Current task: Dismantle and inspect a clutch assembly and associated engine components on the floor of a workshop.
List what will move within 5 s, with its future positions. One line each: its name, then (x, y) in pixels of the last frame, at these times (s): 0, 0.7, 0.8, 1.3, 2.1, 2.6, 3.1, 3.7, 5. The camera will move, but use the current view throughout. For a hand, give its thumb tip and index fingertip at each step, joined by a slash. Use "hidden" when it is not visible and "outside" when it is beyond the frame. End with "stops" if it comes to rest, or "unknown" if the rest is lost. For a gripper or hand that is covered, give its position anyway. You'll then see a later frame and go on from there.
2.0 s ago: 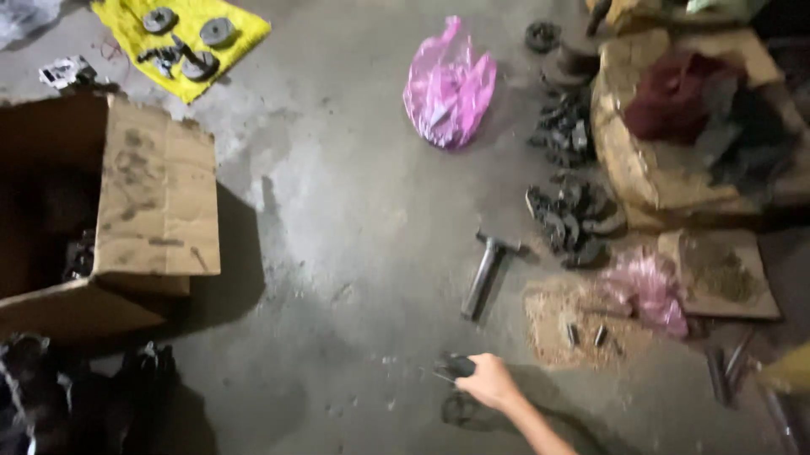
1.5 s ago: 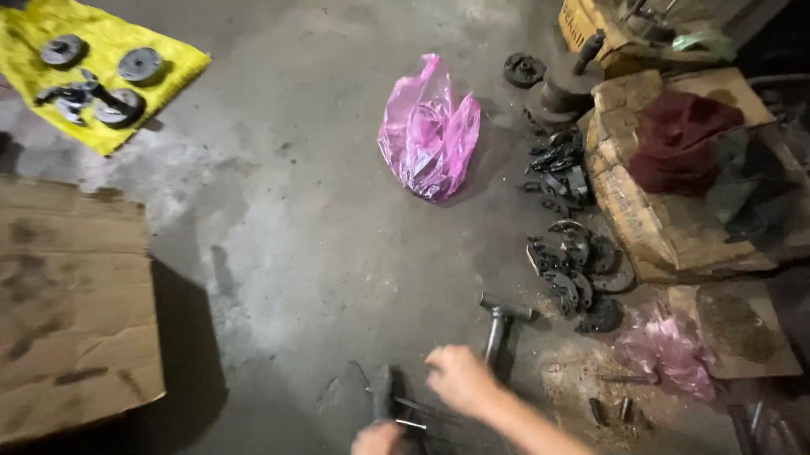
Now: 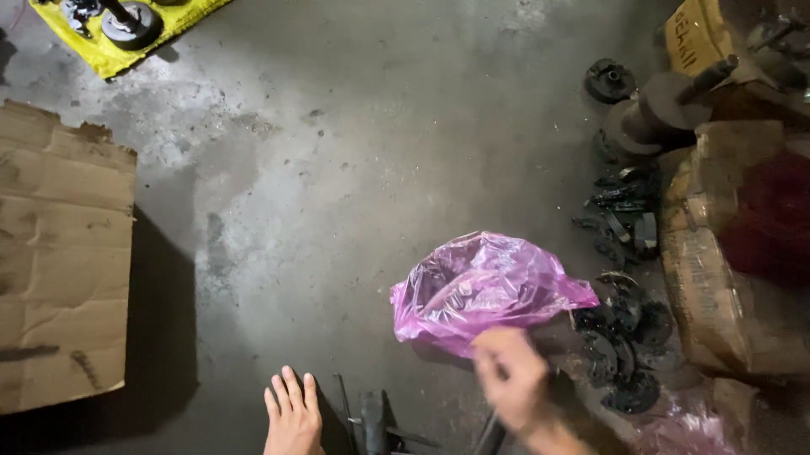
pink plastic bag: (483, 291) (462, 304) (462, 297) (464, 298) (473, 306) (492, 330) (460, 319) stops
round black clutch assembly: hidden hidden hidden (419, 291) (492, 399) outside outside outside outside
T-shaped metal hammer: (491, 432) (491, 432) (491, 432) (491, 432) (491, 432) (491, 432) (491, 432) (491, 432) (490, 363)
left hand: (316, 429)/(306, 376) (395, 331)/(401, 333) (385, 315)/(391, 312) (383, 320)/(387, 320) (412, 330)/(408, 314) (467, 410)/(446, 377) outside outside outside
right hand: (473, 350)/(471, 343) (449, 360)/(422, 345) (455, 323)/(435, 310) (410, 301)/(428, 258) outside/(502, 372) outside/(597, 441) outside outside/(538, 438) (465, 391)/(502, 373)

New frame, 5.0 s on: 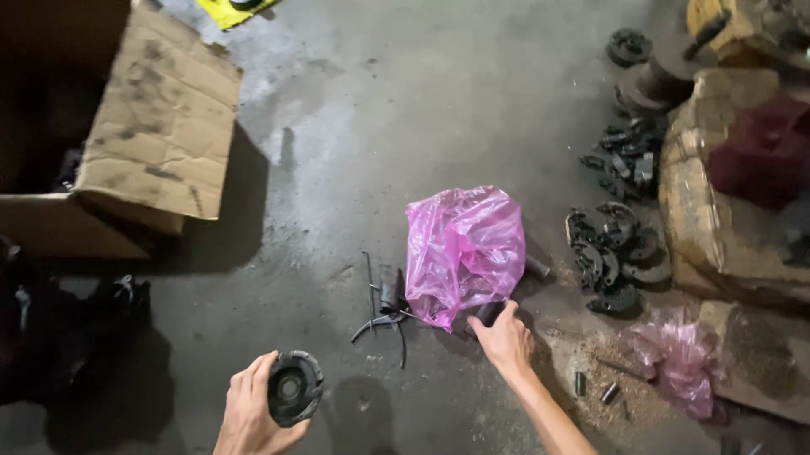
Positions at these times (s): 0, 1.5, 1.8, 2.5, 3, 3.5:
round black clutch assembly: (292, 387) (327, 396) (362, 392) (402, 382) stops
T-shaped metal hammer: (500, 305) (513, 256) (537, 260) stops
tool with thick black handle: (391, 288) (391, 288) (391, 288) (431, 287) (551, 384) (542, 392)
metal pliers: (387, 322) (387, 322) (387, 322) (387, 322) (387, 322) (434, 287)
thin hooked metal rod: (371, 291) (371, 291) (371, 291) (371, 291) (405, 266) (429, 278)
left hand: (305, 418)/(276, 356) (335, 423)/(314, 369) (360, 422)/(348, 365) (388, 323)/(380, 311) (392, 282)/(391, 283) (424, 267)/(422, 263)
right hand: (474, 319)/(509, 310) (499, 287)/(512, 269) (437, 295)/(436, 280) (449, 290)/(440, 270) (564, 400)/(561, 383) (548, 419)/(542, 393)

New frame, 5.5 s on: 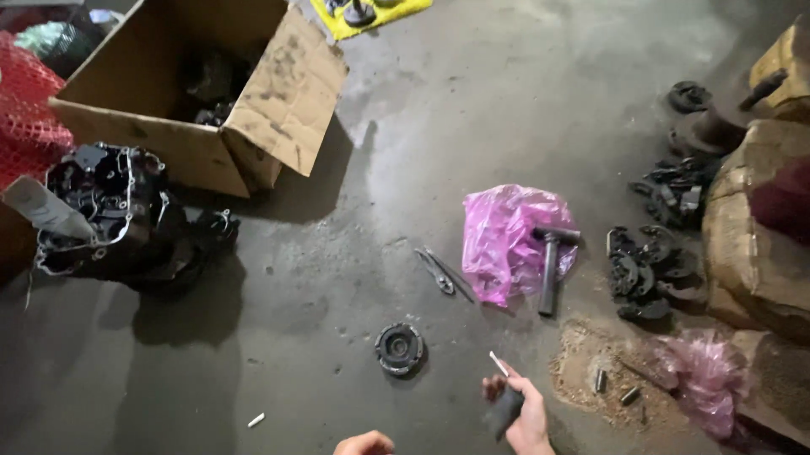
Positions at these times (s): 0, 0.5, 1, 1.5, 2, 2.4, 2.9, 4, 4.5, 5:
round black clutch assembly: (399, 349) (406, 327) (428, 341) (435, 345) (434, 348) (434, 365) (439, 359) (428, 346) (436, 337) (440, 345)
tool with thick black handle: (505, 409) (513, 444) (449, 336) (446, 330) (444, 328) (440, 339) hidden hidden (485, 352) (459, 335)
left hand: (386, 452)/outside (399, 362)/(385, 299) (428, 365)/(410, 318) (402, 339)/(397, 310) (431, 323)/(430, 319) (431, 340)/(435, 341) (436, 333)/(440, 334) (412, 300)/(416, 293) (442, 366)/(419, 311) (436, 371)/(425, 318)
right hand: (512, 381)/(500, 362) (504, 413)/(492, 407) (450, 351)/(449, 331) (448, 346)/(447, 326) (451, 348)/(451, 332) (448, 357)/(446, 346) (456, 342)/(448, 346) (502, 370)/(503, 371) (480, 357)/(486, 349) (459, 341)/(460, 334)

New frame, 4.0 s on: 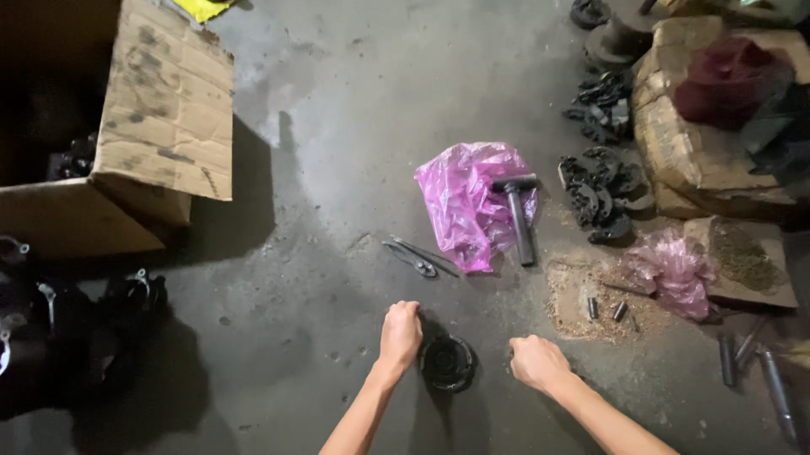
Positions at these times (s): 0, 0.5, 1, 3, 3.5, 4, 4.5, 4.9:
tool with thick black handle: hidden (503, 348) (475, 341) hidden hidden hidden hidden (481, 357)
left hand: (415, 318)/(417, 309) (464, 377)/(425, 327) (458, 382)/(433, 332) unknown
right hand: (523, 361)/(522, 360) (499, 355)/(501, 344) (477, 347)/(475, 340) unknown

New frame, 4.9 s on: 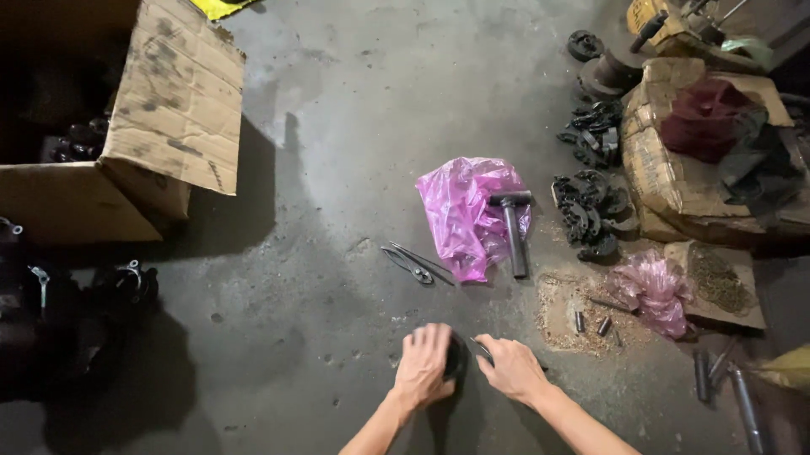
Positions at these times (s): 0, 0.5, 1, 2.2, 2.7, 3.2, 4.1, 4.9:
tool with thick black handle: (483, 351) (470, 342) (471, 342) hidden hidden hidden (545, 404) (545, 404)
left hand: (443, 378)/(441, 329) (453, 385)/(428, 332) (458, 384)/(434, 330) unknown

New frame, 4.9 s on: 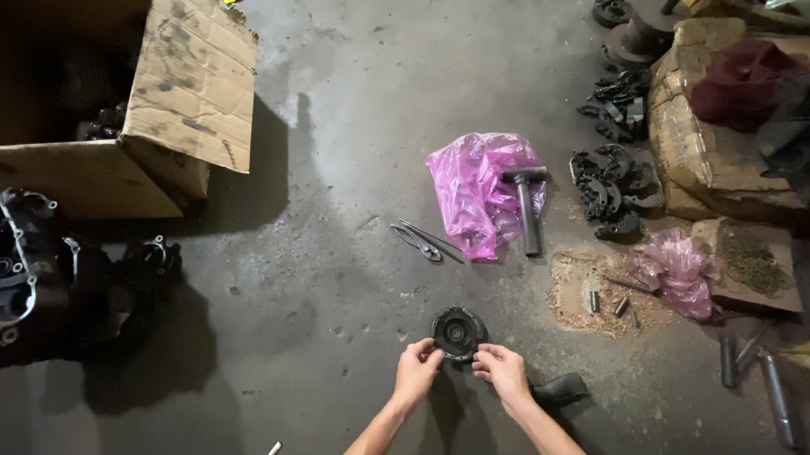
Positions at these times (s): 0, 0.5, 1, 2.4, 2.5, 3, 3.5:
round black clutch assembly: (457, 335) (457, 335) (457, 335) (459, 343) (449, 344) (379, 352) (360, 365)
flat black metal ring: (457, 332) (459, 337) (396, 297) (413, 290) stops
left hand: (438, 354)/(436, 343) (435, 346)/(438, 348) (376, 313)/(378, 311) (450, 364)/(466, 310) (443, 361)/(462, 314) (358, 337)/(397, 309) (332, 342)/(379, 313)
right hand: (482, 356)/(479, 349) (481, 355)/(478, 355) (495, 363)/(489, 355) (483, 393)/(475, 390) (482, 395)/(474, 391) (464, 398)/(458, 396) (461, 396)/(455, 394)

